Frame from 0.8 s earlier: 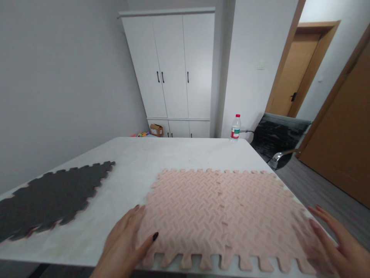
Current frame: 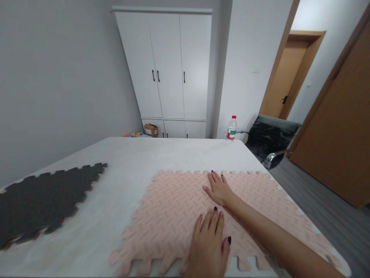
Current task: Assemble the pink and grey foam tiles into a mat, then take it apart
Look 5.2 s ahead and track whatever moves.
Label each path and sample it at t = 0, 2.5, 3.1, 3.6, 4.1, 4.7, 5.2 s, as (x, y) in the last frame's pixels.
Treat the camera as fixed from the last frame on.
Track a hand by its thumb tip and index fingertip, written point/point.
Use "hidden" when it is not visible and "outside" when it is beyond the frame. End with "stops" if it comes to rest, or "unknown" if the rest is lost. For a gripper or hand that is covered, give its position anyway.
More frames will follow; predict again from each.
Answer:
grey foam tile: (47, 198) hidden hidden (186, 136) (237, 156) stops
right hand: (204, 186)/(209, 174) (291, 210)/(288, 201) (291, 211)/(288, 201) (280, 163)/(264, 162) (261, 163)/(262, 160) (260, 166)/(259, 163) (260, 167)/(257, 162)

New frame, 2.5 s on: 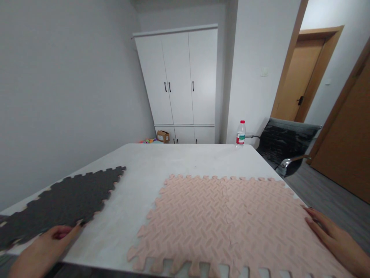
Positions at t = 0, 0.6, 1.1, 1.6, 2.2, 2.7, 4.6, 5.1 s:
grey foam tile: hidden hidden (193, 142) (245, 162) stops
right hand: (308, 222)/(305, 211) (309, 223)/(306, 212) (290, 169)/(274, 168) (273, 169)/(274, 166) (272, 172)/(271, 169) (271, 173)/(269, 168) (248, 171)/(254, 165) unknown

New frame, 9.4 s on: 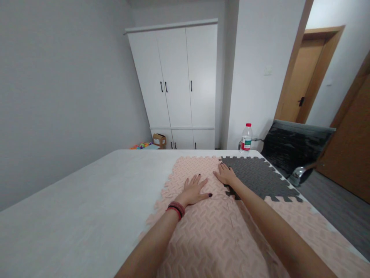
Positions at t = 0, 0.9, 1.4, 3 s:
right hand: (215, 171)/(219, 165) (209, 178)/(210, 169) (211, 194)/(213, 181) (188, 193)/(210, 181)

